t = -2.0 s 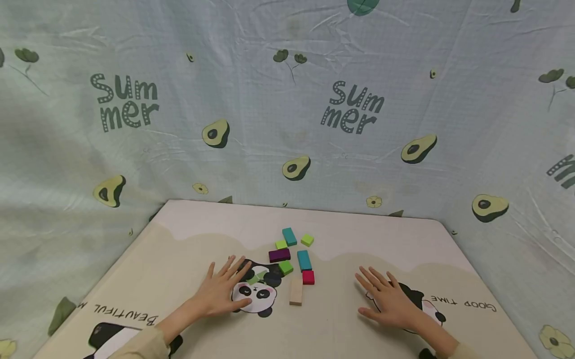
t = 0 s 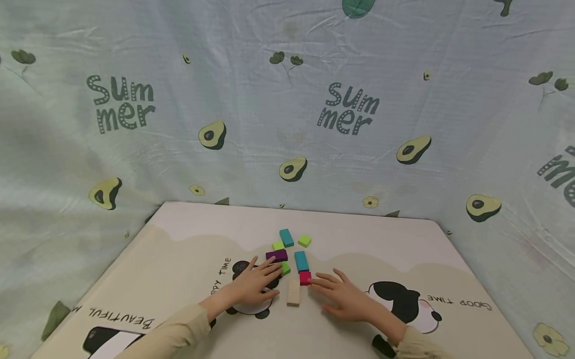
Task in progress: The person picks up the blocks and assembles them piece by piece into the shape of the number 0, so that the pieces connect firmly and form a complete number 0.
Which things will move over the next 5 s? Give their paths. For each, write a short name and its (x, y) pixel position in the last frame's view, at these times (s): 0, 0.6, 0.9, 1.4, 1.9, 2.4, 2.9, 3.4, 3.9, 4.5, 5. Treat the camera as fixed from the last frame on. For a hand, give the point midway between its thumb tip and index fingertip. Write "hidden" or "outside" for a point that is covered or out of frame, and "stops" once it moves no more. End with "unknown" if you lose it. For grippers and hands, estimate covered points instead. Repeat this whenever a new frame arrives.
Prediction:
natural wood rectangular block: (293, 291) (293, 291) (293, 291) (294, 292) (300, 299) (314, 302) (320, 305) stops
right hand: (311, 297) (300, 301) (298, 301) (299, 301) (303, 306) (315, 311) (318, 318) stops

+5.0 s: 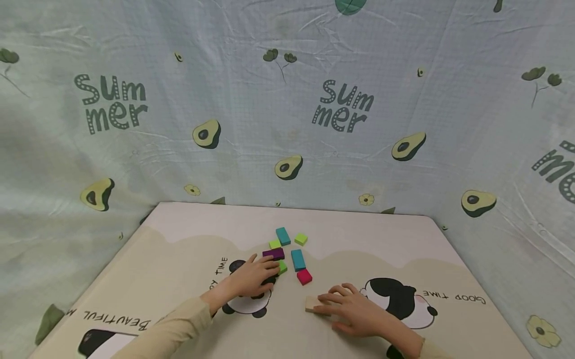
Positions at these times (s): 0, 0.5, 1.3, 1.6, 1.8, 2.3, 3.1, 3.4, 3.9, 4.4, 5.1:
green square block: (281, 267) (282, 267) (281, 271) (281, 276) (282, 282) (284, 288) (297, 297) stops
left hand: (274, 278) (277, 272) (277, 272) (278, 276) (279, 282) (283, 289) (295, 297) (295, 297) (296, 297) (295, 296) (292, 305)

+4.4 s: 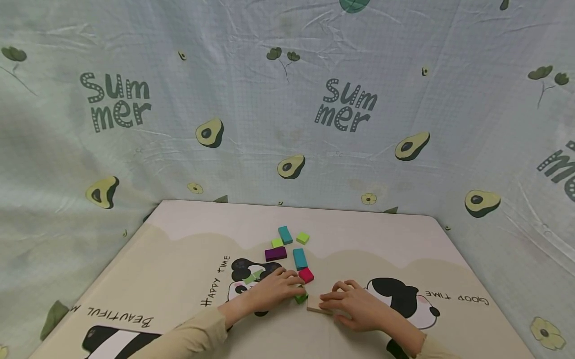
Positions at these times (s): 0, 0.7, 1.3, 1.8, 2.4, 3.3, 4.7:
red square block: (306, 275) (306, 275) (306, 275) (306, 275) (306, 275) (306, 276) (333, 287)
left hand: (296, 294) (294, 304) stops
right hand: (323, 312) (323, 311) (322, 310) (321, 306) (317, 290) (307, 279) (331, 291)

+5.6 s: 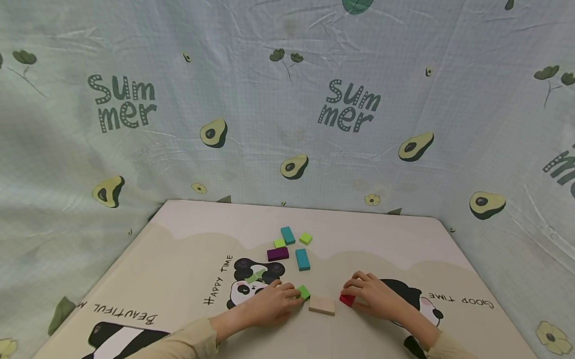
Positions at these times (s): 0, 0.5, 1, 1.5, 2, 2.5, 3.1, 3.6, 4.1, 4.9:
left hand: (295, 308) (295, 308) (295, 308) (295, 308) (295, 308) (295, 308) (295, 308) (289, 283) (293, 264) (299, 267)

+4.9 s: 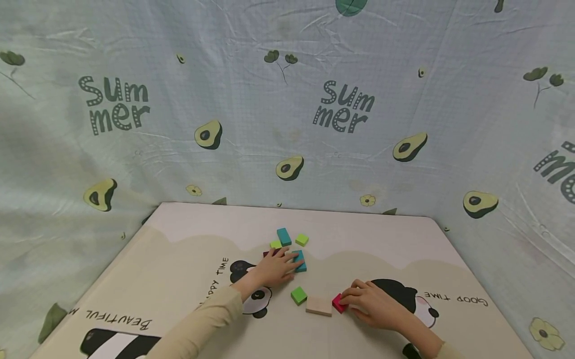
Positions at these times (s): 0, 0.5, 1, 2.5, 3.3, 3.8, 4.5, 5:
teal rectangular block: (299, 261) (296, 267) (293, 271) (294, 276) stops
left hand: (295, 269) (292, 274) (288, 281) (288, 287) (287, 285) (290, 282) stops

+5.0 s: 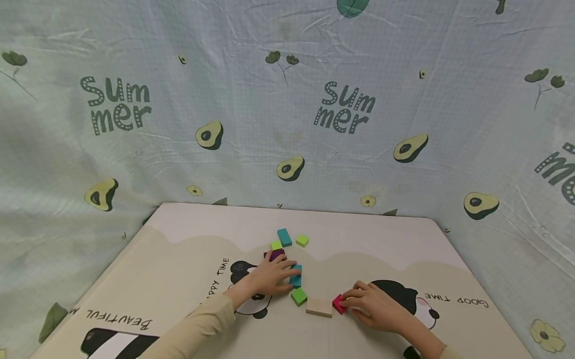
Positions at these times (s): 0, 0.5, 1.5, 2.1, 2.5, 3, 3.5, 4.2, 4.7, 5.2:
purple rectangular block: (274, 255) (274, 255) (274, 255) (274, 255) (274, 255) (274, 255) (275, 256) (295, 253) (319, 261) (328, 266)
left hand: (293, 279) (293, 280) (293, 305) stops
right hand: (343, 310) (342, 309) (342, 309) (339, 300) (318, 277) (287, 260) (277, 260) (297, 259) (321, 267) (326, 267)

